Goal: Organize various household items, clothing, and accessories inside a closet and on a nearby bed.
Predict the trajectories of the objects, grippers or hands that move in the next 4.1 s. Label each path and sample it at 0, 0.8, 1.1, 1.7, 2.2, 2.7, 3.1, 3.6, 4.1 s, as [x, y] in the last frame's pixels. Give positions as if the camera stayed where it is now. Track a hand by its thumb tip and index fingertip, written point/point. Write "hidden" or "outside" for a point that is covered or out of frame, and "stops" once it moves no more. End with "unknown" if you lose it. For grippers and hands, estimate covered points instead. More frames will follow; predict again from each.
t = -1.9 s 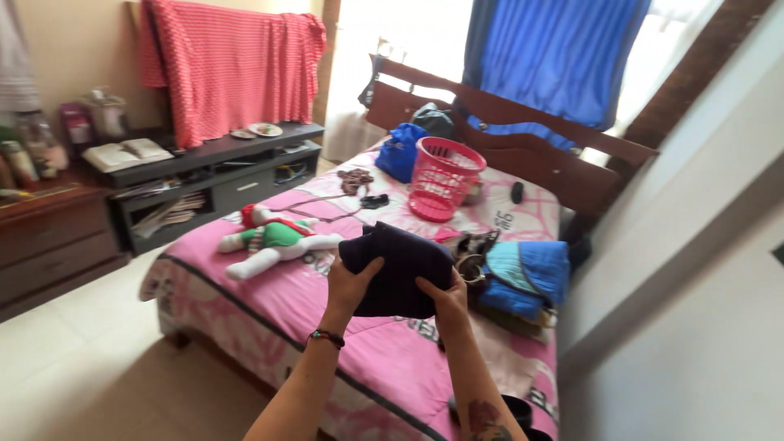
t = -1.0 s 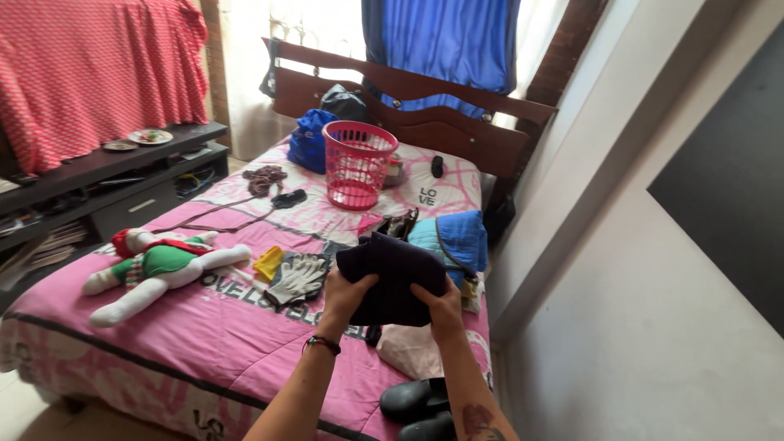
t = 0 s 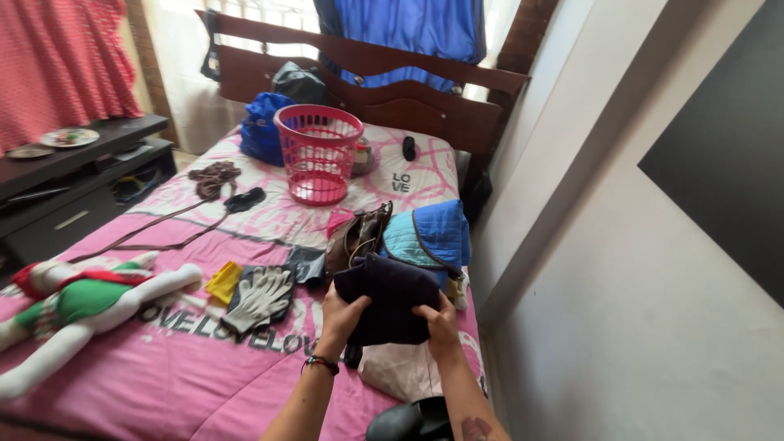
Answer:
folded dark navy garment: [387, 300] [427, 233] [426, 233] [426, 252] [427, 241] [427, 241] hidden hidden hidden
left hand: [367, 295]/[355, 278] [411, 236]/[398, 216] [413, 241]/[409, 214] [417, 266]/[421, 246] [382, 272]/[386, 249] [286, 277]/[278, 246] [104, 353]/[58, 314] unknown
right hand: [416, 306]/[417, 282] [445, 239]/[453, 225] [435, 239]/[447, 217] [420, 265]/[435, 247] [420, 258]/[434, 243] [318, 249]/[329, 231] [148, 291]/[152, 259] outside unknown

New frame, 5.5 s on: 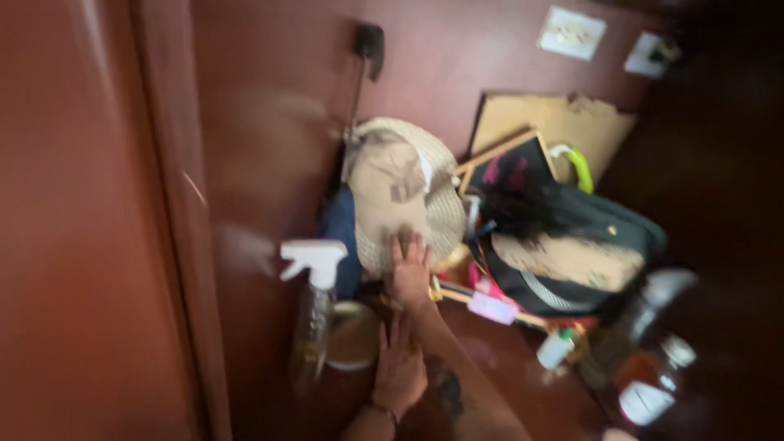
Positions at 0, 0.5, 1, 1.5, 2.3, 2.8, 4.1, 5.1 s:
straw hat with beige cap on top: [399, 196] [401, 189] [409, 163] [439, 281] [428, 295] [447, 248] [593, 171] [605, 188]
left hand: [421, 363]/[414, 327] [420, 354]/[416, 321] [420, 349]/[414, 318] [421, 336]/[399, 305] [412, 339]/[380, 313] [440, 328]/[405, 287] [584, 149]/[538, 141] [422, 322]/[424, 308]
right hand: [389, 276]/[397, 237] [400, 246]/[399, 212] [468, 194]/[459, 167] [496, 339]/[484, 312] [497, 316]/[522, 306] [514, 289]/[508, 283] [661, 198]/[666, 182] [454, 285]/[453, 278]

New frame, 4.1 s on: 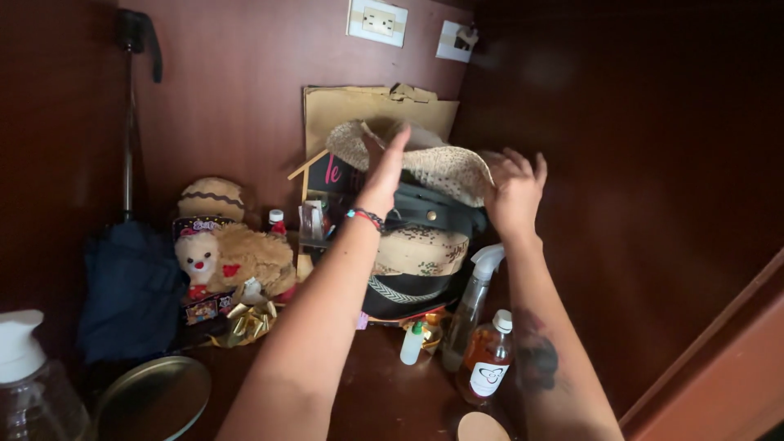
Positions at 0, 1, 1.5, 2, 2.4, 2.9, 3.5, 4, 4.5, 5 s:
straw hat with beige cap on top: [416, 159] [439, 177] stops
tan teddy bear with red bow: [255, 260] [255, 260] [254, 252] [262, 250] [287, 258] [265, 263] [284, 251] [270, 291] stops
crumpled white tissue: hidden hidden hidden hidden hidden hidden [266, 280] [296, 272] [296, 356] [302, 396]
dark nail file: hidden hidden hidden hidden hidden hidden hidden [126, 387] [150, 418] outside
left hand: [405, 138]/[369, 133] [257, 358]/[257, 342] [248, 364]/[247, 349] [246, 365]/[245, 351] [247, 365]/[245, 352] [249, 366]/[248, 352] [248, 367]/[247, 353] [250, 369]/[248, 356] [255, 368]/[248, 350] [288, 333]/[276, 303]
right hand: [477, 179]/[479, 163] [293, 305]/[290, 298] [245, 287]/[245, 272] [280, 266]/[278, 263] [315, 279]/[318, 261] [275, 293]/[267, 288] [280, 276]/[285, 270] [322, 271]/[314, 266] [313, 338]/[313, 336] [384, 316]/[418, 308]

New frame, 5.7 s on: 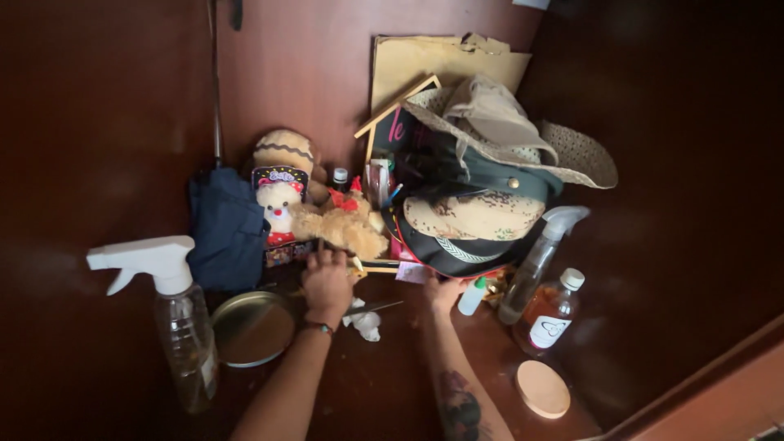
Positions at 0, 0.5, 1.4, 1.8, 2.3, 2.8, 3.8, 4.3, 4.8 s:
crumpled white tissue: [364, 322] [364, 322] [368, 332] [373, 330] [374, 331] [378, 332] [374, 336] [373, 337] [375, 346]
dark nail file: [380, 306] [380, 306] [394, 347] [367, 365] [400, 259] [374, 179] [373, 185] [434, 405] hidden
left hand: [356, 278]/[340, 254] [365, 286]/[347, 257] [362, 320]/[360, 313] [357, 320]/[357, 314] [373, 326]/[371, 321] [372, 322]/[370, 319] [364, 321]/[361, 320] [371, 337]/[369, 331] [424, 430]/[415, 427]
right hand: [427, 264]/[464, 260] [433, 265]/[464, 257] [378, 321]/[373, 305] [394, 313]/[390, 307] [412, 248]/[418, 246] [393, 188]/[398, 186] [400, 185]/[404, 186] [457, 295]/[460, 294] [444, 418]/[436, 421]

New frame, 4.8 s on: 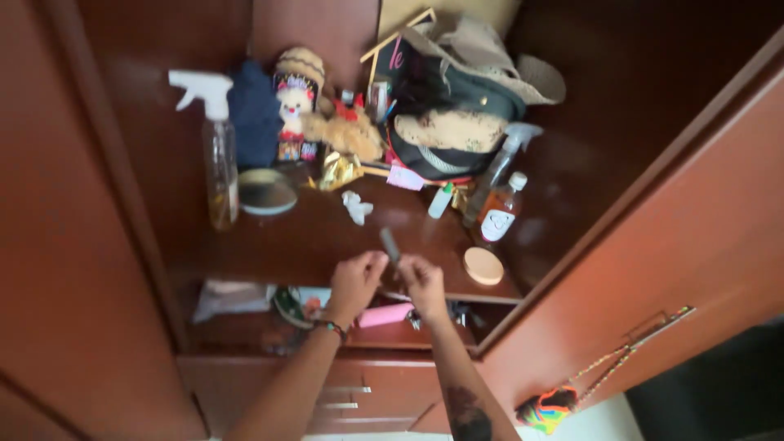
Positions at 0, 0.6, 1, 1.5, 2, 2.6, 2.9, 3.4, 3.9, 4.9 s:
tan teddy bear with red bow: [347, 132] [347, 132] [347, 132] [347, 132] [347, 132] [347, 132] [347, 132] [347, 132] [355, 140] [366, 131]
crumpled white tissue: [356, 207] [356, 207] [356, 207] [356, 207] [356, 207] [356, 207] [356, 207] [351, 206] [362, 197] [363, 156]
dark nail file: [392, 249] [384, 329] [378, 311] hidden hidden hidden hidden hidden hidden hidden
left hand: [385, 261]/[381, 264] [378, 331]/[372, 331] [379, 342]/[375, 306] [373, 338]/[373, 298] [377, 331]/[386, 318] [357, 281]/[362, 273] [346, 254]/[348, 247] [338, 184]/[340, 175] [355, 157]/[352, 129] [362, 118]/[355, 120]
right hand: [404, 266]/[398, 269] [402, 352]/[401, 359] [387, 320]/[384, 318] [384, 310]/[388, 308] [401, 315]/[407, 317] [375, 271]/[378, 272] [363, 247]/[366, 248] [350, 209]/[354, 206] [365, 205]/[366, 197] [368, 170]/[368, 159]

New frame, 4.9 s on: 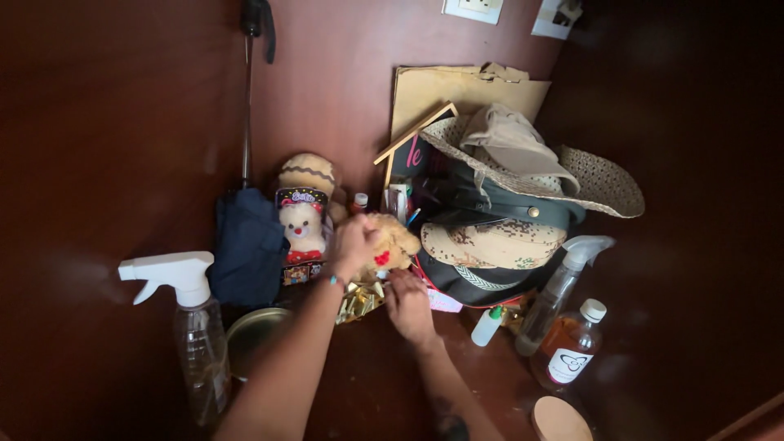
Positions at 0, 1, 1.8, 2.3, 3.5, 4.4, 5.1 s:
navy blue umbrella: [247, 245] [247, 245] [247, 245] [258, 227] [303, 161] [280, 193] [275, 191]
packaged small white teddy bear: [301, 229] [301, 229] [301, 229] [301, 229] [314, 233] [323, 224] [322, 238]
left hand: [379, 226]/[371, 228] [383, 263]/[376, 251] [315, 293]/[308, 275] [302, 297]/[259, 281] [328, 286]/[319, 256] [329, 283]/[325, 261] [321, 288]/[317, 261]
right hand: [389, 288]/[389, 275] [386, 275]/[396, 238] [327, 267]/[324, 239] [258, 240]/[275, 213] [312, 156]/[328, 146] [273, 178]/[293, 159] [293, 192]/[308, 166]

